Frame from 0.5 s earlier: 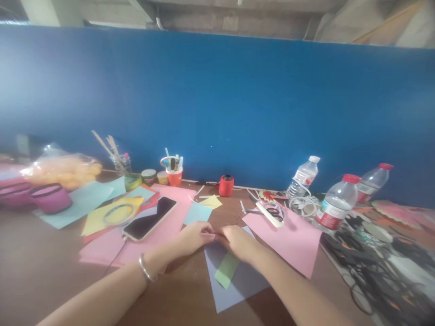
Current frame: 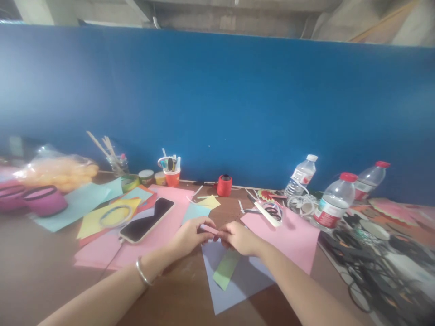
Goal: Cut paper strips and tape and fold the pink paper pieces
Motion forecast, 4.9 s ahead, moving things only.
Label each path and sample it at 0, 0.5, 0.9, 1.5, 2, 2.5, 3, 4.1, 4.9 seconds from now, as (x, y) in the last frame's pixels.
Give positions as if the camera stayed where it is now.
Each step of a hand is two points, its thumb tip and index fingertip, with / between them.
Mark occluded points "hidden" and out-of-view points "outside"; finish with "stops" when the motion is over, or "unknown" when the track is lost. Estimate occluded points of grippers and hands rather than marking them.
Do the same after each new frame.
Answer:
folded pink paper strip: (213, 231) (213, 230) (213, 231) (213, 232) (216, 238) (215, 236) (216, 235) (222, 222) (207, 221)
left hand: (214, 234)/(215, 233) (212, 231)/(209, 237) (214, 233)/(212, 236) (213, 230)/(210, 234) (217, 239)/(216, 243) (210, 232)/(205, 244) (214, 235)/(209, 250) (204, 217)/(209, 213) (206, 214)/(205, 215)
right hand: (219, 233)/(220, 245) (216, 236)/(220, 239) (217, 233)/(218, 237) (218, 236)/(218, 239) (219, 242)/(221, 251) (223, 237)/(223, 246) (223, 237)/(224, 248) (241, 217)/(243, 228) (216, 226)/(214, 240)

